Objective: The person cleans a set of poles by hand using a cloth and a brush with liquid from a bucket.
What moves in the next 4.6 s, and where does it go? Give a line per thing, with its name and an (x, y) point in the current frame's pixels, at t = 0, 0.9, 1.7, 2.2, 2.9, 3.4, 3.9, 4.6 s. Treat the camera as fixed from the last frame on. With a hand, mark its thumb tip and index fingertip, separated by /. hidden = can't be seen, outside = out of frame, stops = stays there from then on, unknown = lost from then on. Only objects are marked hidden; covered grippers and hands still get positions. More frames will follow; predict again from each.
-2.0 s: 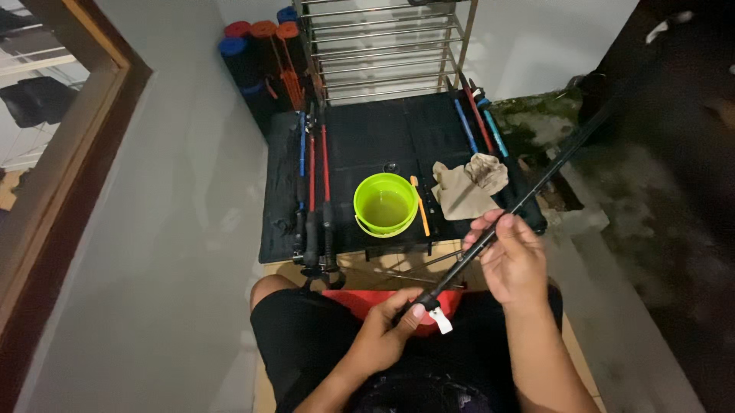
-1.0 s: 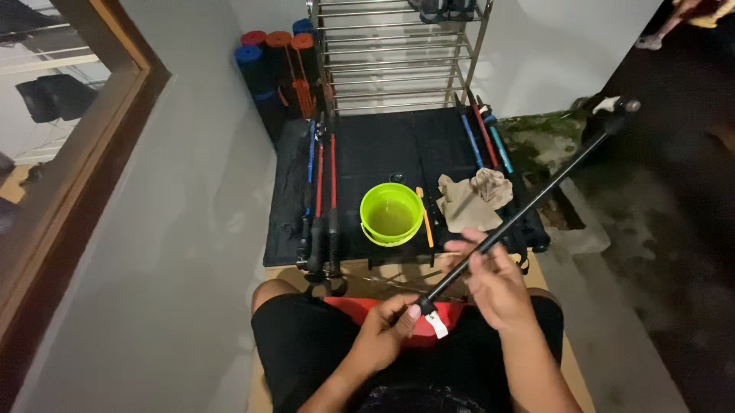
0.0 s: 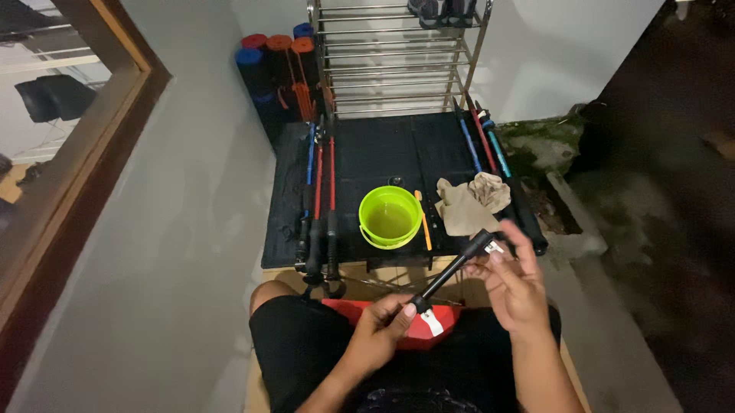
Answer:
light blue trekking pole with white clamp: (416, 307) (398, 317) (403, 306) (396, 303) (391, 302) (393, 316) (395, 322) (396, 322)
black pole section with white clamp: (456, 265) (427, 284) (427, 282) (419, 283) (409, 290) (412, 302) (416, 306) (418, 303)
thin black pole tip section: (428, 203) (428, 203) (428, 203) (428, 203) (427, 181) (480, 203) (524, 202) (525, 190)
left hand: (413, 309)/(422, 303) (422, 309)/(421, 302) (417, 291)/(416, 305) (416, 297)/(411, 303) (411, 288)/(415, 292) (415, 300)/(420, 302) (415, 307)/(422, 303) (416, 306)/(422, 306)
right hand: (492, 258)/(500, 227) (439, 289)/(442, 280) (463, 293)/(446, 273) (454, 254)/(455, 253) (442, 235)/(442, 229) (473, 223)/(462, 218) (494, 229)/(488, 225) (442, 277)/(433, 275)

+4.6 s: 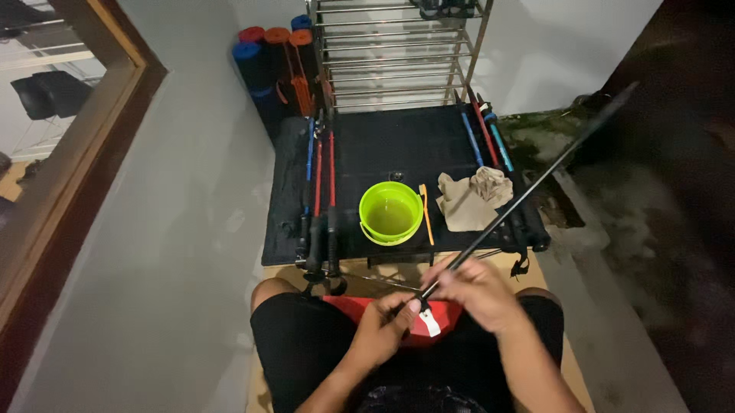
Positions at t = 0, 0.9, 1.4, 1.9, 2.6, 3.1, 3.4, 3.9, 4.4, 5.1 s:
light blue trekking pole with white clamp: (397, 322) (397, 321) (396, 322) (391, 322) (397, 317) (392, 317) (381, 313) (375, 326) stops
thin black pole tip section: (528, 192) (479, 235) (458, 261) (426, 276) (428, 276) (427, 274) (411, 266) (426, 266) stops
left hand: (417, 307)/(424, 306) (416, 304)/(421, 307) (417, 306)/(420, 308) (390, 283)/(413, 305) (401, 306)/(407, 305) (416, 313)/(410, 302) (397, 293)/(400, 276) (410, 285)/(410, 290) stops
right hand: (443, 277)/(434, 276) (462, 260)/(462, 268) (480, 245)/(469, 241) (425, 327)/(417, 290) (409, 295)/(407, 292) (409, 289)/(426, 299) (413, 298)/(407, 289) (415, 302)/(417, 299) (418, 298)/(418, 311) (418, 300)/(415, 309)

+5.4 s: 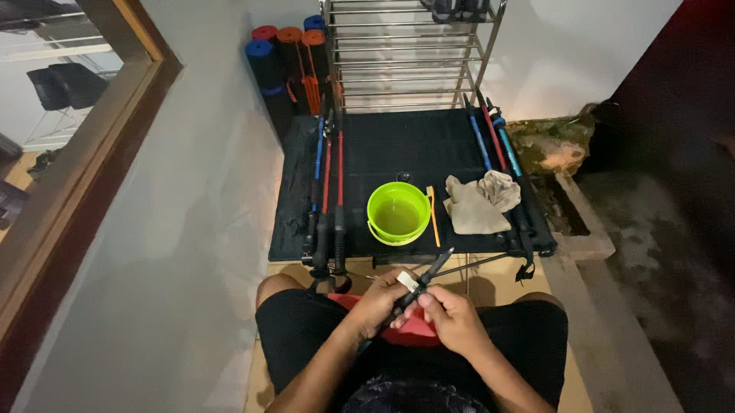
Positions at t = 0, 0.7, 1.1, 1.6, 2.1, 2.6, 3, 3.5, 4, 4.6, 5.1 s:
light blue trekking pole with white clamp: (380, 326) (374, 344) (393, 321) (389, 309) (394, 296) (392, 297) (392, 302) (391, 309) (393, 309) (360, 307) (333, 176)
thin black pole tip section: (436, 265) (440, 271) (442, 268) (438, 262) (430, 247) (434, 250) (438, 254) (440, 259) (437, 256) hidden hidden
left hand: (417, 283)/(415, 291) (409, 301)/(406, 323) (417, 309)/(417, 310) (405, 307)/(402, 311) (397, 287)/(397, 292) (395, 285)/(391, 291) (403, 297)/(395, 283) (405, 313)/(406, 329) (409, 315)/(400, 326) (335, 341)/(347, 335) (330, 198)/(329, 179)
right hand: (422, 297)/(419, 309) (419, 291)/(425, 298) (406, 283)/(414, 287) (412, 278)/(412, 279) (406, 300)/(401, 294) (406, 300)/(412, 310) (413, 297)/(417, 298) (400, 294)/(412, 297) (401, 289)/(411, 292) (427, 253)/(426, 252) (472, 278)/(472, 270)

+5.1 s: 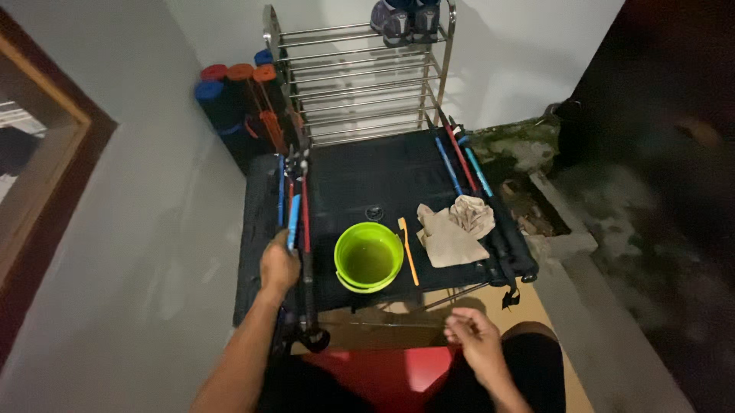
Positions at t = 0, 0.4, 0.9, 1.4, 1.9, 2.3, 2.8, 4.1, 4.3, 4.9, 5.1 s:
light blue trekking pole with white clamp: (293, 227) (293, 222) (291, 245) stops
dark blue trekking pole: (454, 177) (454, 177) (454, 179) (472, 167) (450, 197) (381, 273) (359, 341) (345, 296) (341, 295) (355, 298) (356, 300)
orange toothbrush: (409, 251) (409, 251) (409, 251) (409, 251) (409, 251) (409, 251) (409, 251) (378, 256) (374, 265) (379, 274) (383, 259)
left hand: (291, 253)/(288, 231) (299, 248)/(292, 237) (331, 295)/(324, 279) (349, 323)/(347, 296) (382, 289)/(383, 278) (355, 351)/(359, 350) (362, 310)/(370, 300) (347, 296)/(346, 295) (341, 295)/(346, 289) (353, 300)/(356, 304) (354, 302)/(357, 305)
right hand: (453, 322)/(452, 313) (497, 262)/(500, 254) (479, 256)/(492, 249) (496, 249)/(509, 235) (433, 299)/(440, 290) (394, 316)/(386, 305) (373, 299)/(364, 294) (398, 265)/(395, 265) (394, 267)/(389, 265) (410, 288)/(394, 272) (410, 283)/(391, 266)

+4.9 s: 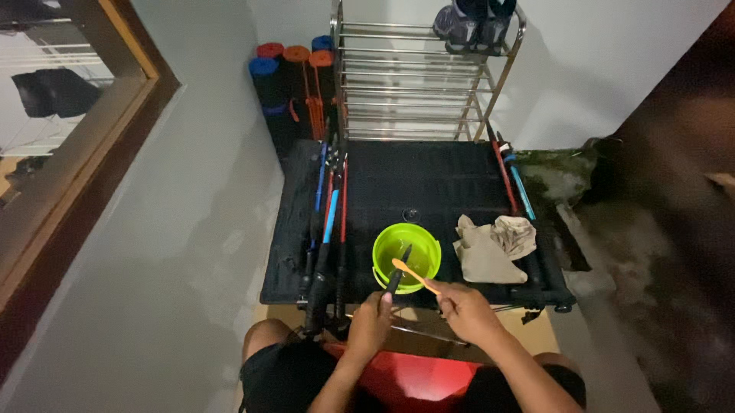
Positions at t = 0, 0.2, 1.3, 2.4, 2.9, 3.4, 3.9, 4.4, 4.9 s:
orange toothbrush: (417, 276) (424, 262) (426, 265) (421, 270) (417, 272) (410, 285) (423, 271) (412, 284) (412, 279)
left hand: (389, 297)/(389, 301) (390, 299)/(390, 303) (394, 306)/(388, 303) stops
right hand: (448, 295)/(433, 277) (449, 291)/(432, 270) (448, 295)/(434, 273) (440, 304)/(428, 281) (431, 311)/(422, 286) (419, 319)/(415, 299) (423, 307)/(422, 286) (415, 320)/(413, 299) (422, 313)/(415, 297)

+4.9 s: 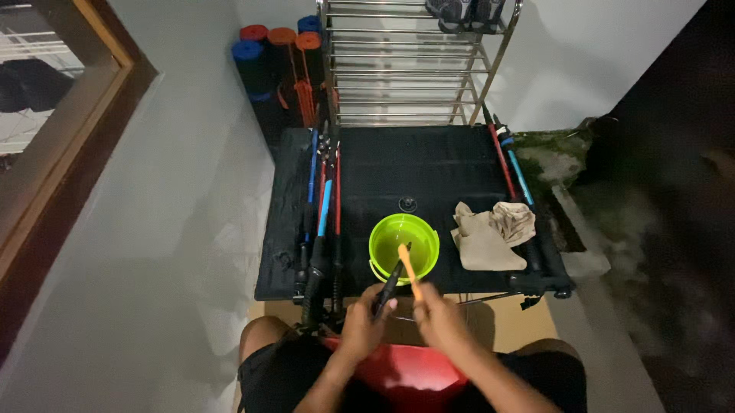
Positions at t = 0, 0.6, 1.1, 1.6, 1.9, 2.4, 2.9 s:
dark blue trekking pole: (382, 297) (377, 276) (380, 282) (385, 283) stops
left hand: (395, 302)/(389, 286) (386, 269)/(384, 267) (385, 283)/(389, 279) (387, 286)/(390, 284) (385, 286)/(387, 283) (385, 286)/(388, 285) (388, 289)/(390, 291)
right hand: (422, 306)/(414, 289) (416, 261)/(414, 256) (433, 288)/(421, 264) (433, 288)/(419, 266) (433, 283)/(421, 264) (431, 287)/(418, 267) (431, 293)/(418, 274)

